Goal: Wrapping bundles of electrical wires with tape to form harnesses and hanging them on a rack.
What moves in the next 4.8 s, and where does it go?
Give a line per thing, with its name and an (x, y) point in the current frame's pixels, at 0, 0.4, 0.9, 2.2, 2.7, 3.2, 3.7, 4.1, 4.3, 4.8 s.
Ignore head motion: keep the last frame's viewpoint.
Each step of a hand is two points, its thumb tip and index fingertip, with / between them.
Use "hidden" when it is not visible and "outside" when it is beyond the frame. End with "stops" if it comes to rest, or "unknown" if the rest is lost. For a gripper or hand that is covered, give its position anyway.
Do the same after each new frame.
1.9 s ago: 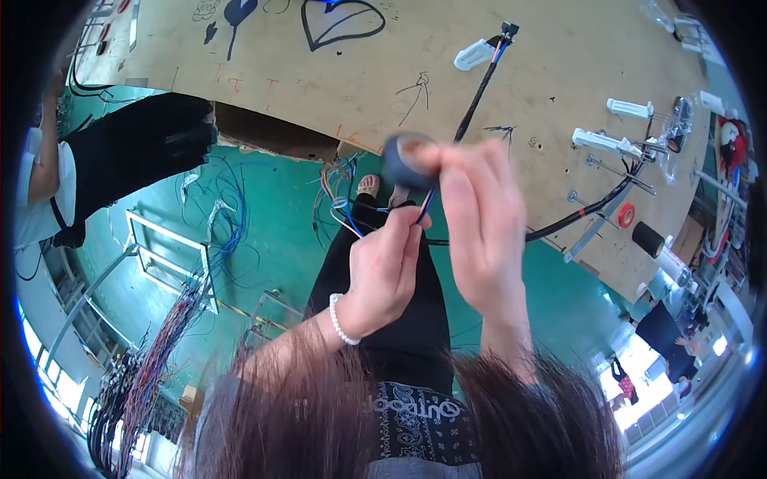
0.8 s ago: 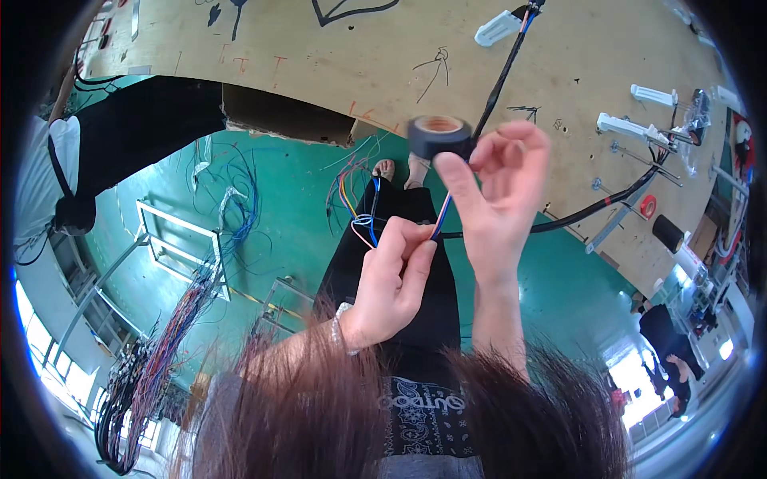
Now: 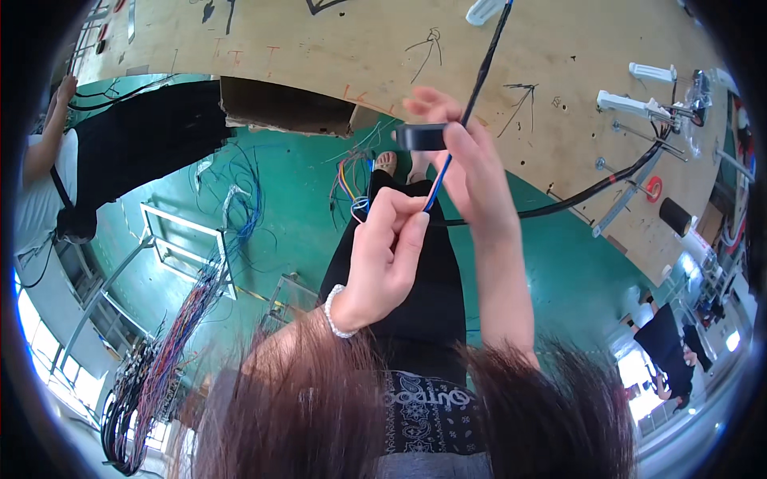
black electrical tape roll: (422, 137) (406, 149) (424, 215) (416, 208) (408, 187) (394, 229) (376, 219) (411, 254) (372, 225) (396, 282)
partly taped multicolored wire harness: (435, 192) (427, 207) (403, 256) (402, 253) (400, 261) (383, 269) (383, 276) (385, 271) (387, 285) (380, 279)
left hand: (417, 215)/(417, 208) (412, 233)/(410, 221) (396, 265)/(397, 260) (383, 276)/(386, 277) (383, 276)/(390, 296) (373, 291)/(378, 306) (372, 295)/(374, 306) (372, 297)/(373, 298) stops
right hand: (442, 125)/(426, 111) (424, 157)/(449, 137) (404, 226)/(425, 198) (451, 213)/(411, 191) (435, 181)/(406, 165) (416, 203)/(435, 190) (368, 222)/(384, 182) (418, 268)/(404, 239) (383, 248)/(393, 231) (381, 296)/(392, 273)

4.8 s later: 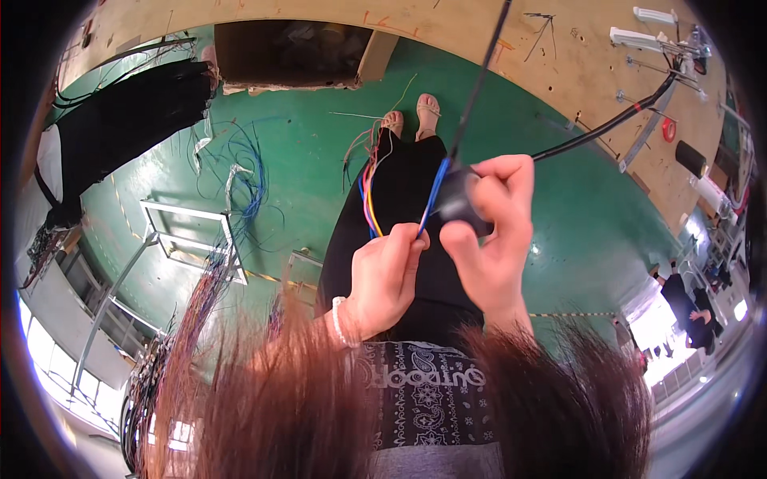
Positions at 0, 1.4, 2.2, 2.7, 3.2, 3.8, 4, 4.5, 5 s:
black electrical tape roll: (463, 201) (425, 213) (459, 222) (437, 199) (421, 233) (439, 261) (434, 214) (418, 274) (415, 238)
partly taped multicolored wire harness: (428, 213) (408, 234) (432, 219) (450, 232) (408, 237) (436, 225) (439, 249) (441, 218) (436, 252)
left hand: (422, 240)/(424, 235) (421, 248)/(425, 245) (423, 244)/(420, 252) (434, 249)/(437, 268) (437, 258)/(431, 258) (429, 262)/(423, 260) (440, 263)/(430, 261) (428, 268)/(424, 264) (429, 278)/(434, 274)
right hand: (447, 218)/(454, 194) (412, 221)/(440, 181) (461, 223)/(457, 203) (456, 188)/(442, 169) (430, 236)/(431, 214) (437, 273)/(437, 249) (432, 220)/(458, 191) (422, 290)/(433, 259) (440, 246)/(433, 225)

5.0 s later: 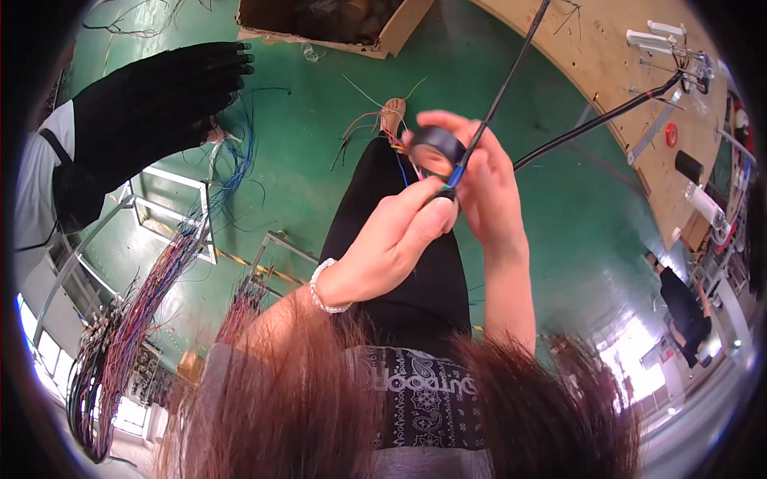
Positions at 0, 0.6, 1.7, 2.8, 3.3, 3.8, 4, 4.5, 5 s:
black electrical tape roll: (436, 152) (437, 152) (440, 156) (390, 149) (410, 151) (396, 136) (393, 141) (419, 154) (421, 205)
partly taped multicolored wire harness: (454, 180) (449, 193) (453, 179) (422, 207) (442, 180) (429, 164) (426, 159) (434, 173) (459, 181)
left hand: (446, 207)/(447, 212) (451, 214)/(449, 198) (445, 200)/(440, 208) (439, 225)/(431, 218) (431, 199)/(453, 201) (421, 176)/(450, 182) (420, 180)/(432, 192) (425, 178)/(431, 214) (438, 230)/(435, 218)
right hand: (468, 158)/(456, 144) (436, 164)/(482, 127) (474, 171)/(436, 146) (436, 239)/(439, 208) (504, 125)/(475, 126) (494, 107)/(458, 113) (454, 81)/(436, 91) (467, 156)/(419, 132) (392, 232)/(430, 200)

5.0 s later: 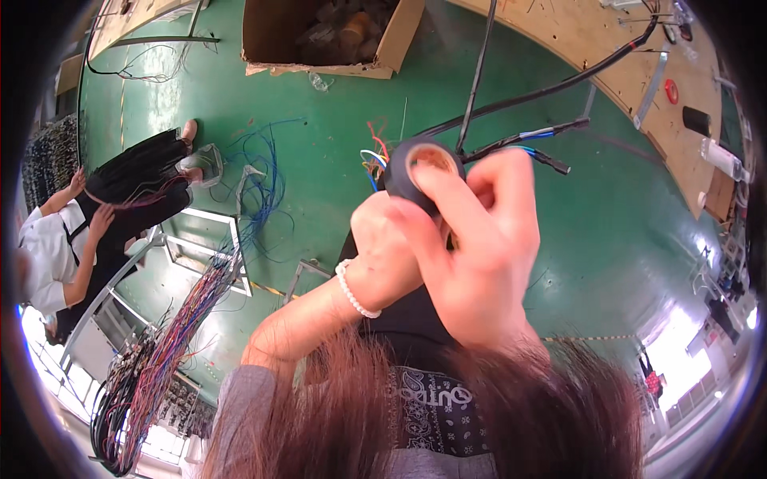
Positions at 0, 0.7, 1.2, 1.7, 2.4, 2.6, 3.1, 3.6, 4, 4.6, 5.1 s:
black electrical tape roll: (424, 175) (467, 170) (415, 143) (408, 137) (418, 140) (428, 141) (498, 140) (424, 150) (453, 142) (470, 204) (447, 156)
partly taped multicolored wire harness: (464, 158) (450, 153) (440, 159) (441, 161) (450, 152) (457, 162) (465, 168) (410, 184) (470, 163) (468, 164) (485, 169)
left hand: (452, 210)/(447, 197) (441, 179)/(435, 179) (447, 184)/(436, 190) (425, 165)/(441, 191) (436, 159)/(433, 212) (440, 160)/(434, 218) (452, 183)/(431, 194) (450, 212)/(444, 197) (462, 188)/(443, 193) (437, 200)/(442, 165) (454, 213)/(451, 198)
right hand: (401, 204)/(432, 168) (464, 192)/(465, 186) (479, 178)/(507, 144) (442, 225)/(438, 198) (497, 172)/(490, 128) (478, 142)/(453, 113) (530, 111)/(501, 149) (440, 166)/(433, 127) (515, 127)/(492, 107) (448, 237)/(470, 222) (473, 214)/(492, 194)

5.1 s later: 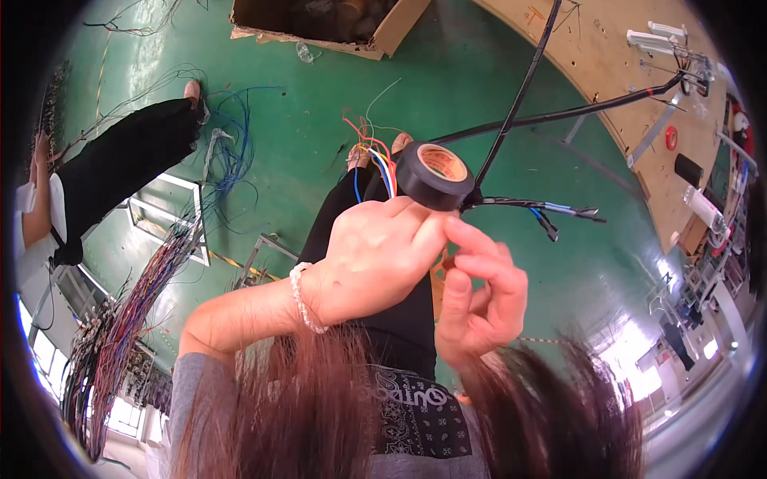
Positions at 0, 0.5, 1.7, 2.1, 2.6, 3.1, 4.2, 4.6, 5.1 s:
black electrical tape roll: (435, 176) (417, 151) (433, 182) (393, 152) (455, 178) (463, 201) (406, 176) (409, 166) (402, 154)
partly taped multicolored wire harness: (475, 199) (429, 175) (396, 171) (454, 175) (444, 166) (452, 187) (438, 193) (434, 186) (429, 170)
left hand: (432, 239)/(432, 224) (410, 195)/(407, 190) (435, 232)/(436, 230) (424, 199)/(436, 144) (437, 185)/(423, 176) (434, 208)/(430, 203) (415, 235)/(430, 256) (390, 216)/(420, 245) (404, 214)/(414, 234)
right hand: (455, 252)/(479, 236) (436, 182)/(433, 141) (453, 200)/(468, 161) (469, 208)/(489, 159) (491, 124)/(509, 95) (458, 213)/(451, 199) (462, 113)/(443, 121) (496, 94)/(473, 106) (482, 73)/(462, 83)

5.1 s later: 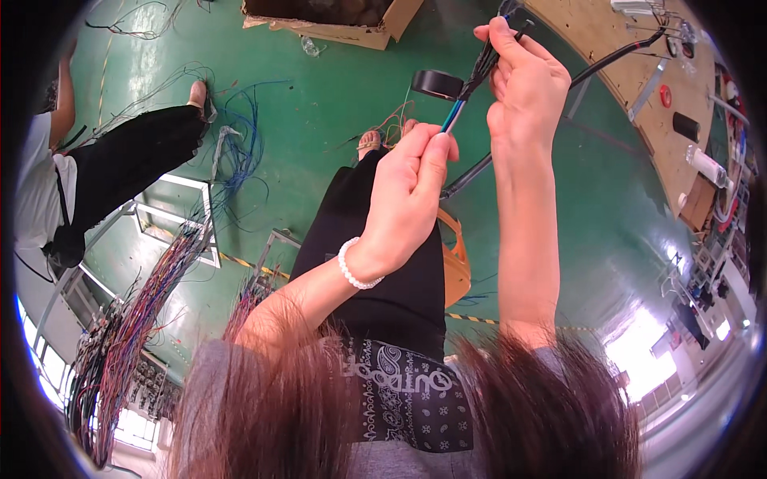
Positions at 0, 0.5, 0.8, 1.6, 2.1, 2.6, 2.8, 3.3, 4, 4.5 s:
black electrical tape roll: (437, 84) (425, 86) (424, 85) (423, 99) (428, 85) (434, 75) (436, 69) (431, 95) (455, 146) (415, 104)
partly taped multicolored wire harness: (463, 97) (449, 101) (452, 100) (456, 106) (450, 99) (459, 92) (460, 80) (438, 100) (445, 117) (441, 117)
left hand: (443, 137)/(452, 160) (436, 128)/(442, 160) (433, 126)/(437, 158) (443, 143)/(435, 154) (408, 112)/(456, 133) (429, 128)/(443, 133) (432, 111)/(458, 118) (417, 125)/(427, 159) (422, 149)/(428, 148) (416, 164)/(425, 190)
right hand: (497, 17)/(481, 28) (520, 63)/(496, 57) (497, 91)/(439, 70) (516, 68)/(519, 64) (486, 20)/(477, 37) (504, 9)/(484, 21) (508, 10)/(485, 23) (468, 14)/(454, 24) (458, 165)/(453, 147) (447, 93)/(416, 88)

